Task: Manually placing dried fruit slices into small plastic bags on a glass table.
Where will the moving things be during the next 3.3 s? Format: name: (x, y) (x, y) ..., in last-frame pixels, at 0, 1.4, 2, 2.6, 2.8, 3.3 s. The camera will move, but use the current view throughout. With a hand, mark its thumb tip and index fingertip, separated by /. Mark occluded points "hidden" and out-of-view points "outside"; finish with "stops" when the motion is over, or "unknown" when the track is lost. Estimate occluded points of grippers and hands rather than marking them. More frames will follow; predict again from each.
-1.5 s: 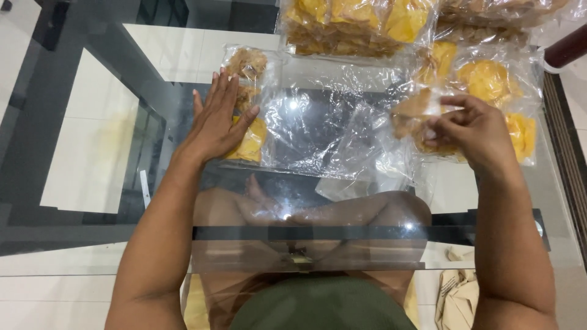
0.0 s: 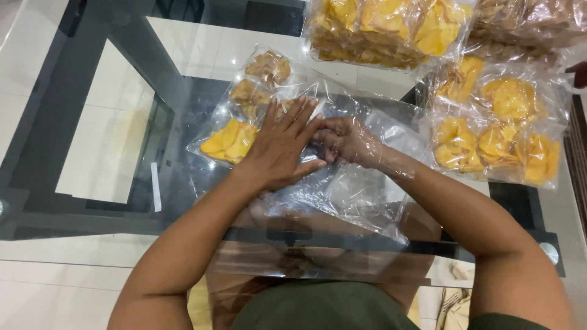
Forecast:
large clear plastic bag holding dried fruit packets: (298, 145) (308, 147) (282, 136) (279, 125) (283, 127) (283, 129)
small packet of brown dried fruit: hidden (311, 116) (307, 141) (300, 148) stops
left hand: (328, 164)/(321, 117) (306, 213)/(304, 207) (222, 193)/(238, 197) (237, 181)/(235, 162) (269, 166)/(267, 137) (216, 148)/(238, 121)
right hand: (314, 137)/(310, 133) (371, 111)/(368, 102) (367, 120)/(367, 126) (354, 130)/(356, 137) (353, 135)/(354, 127) (357, 128)/(330, 112)

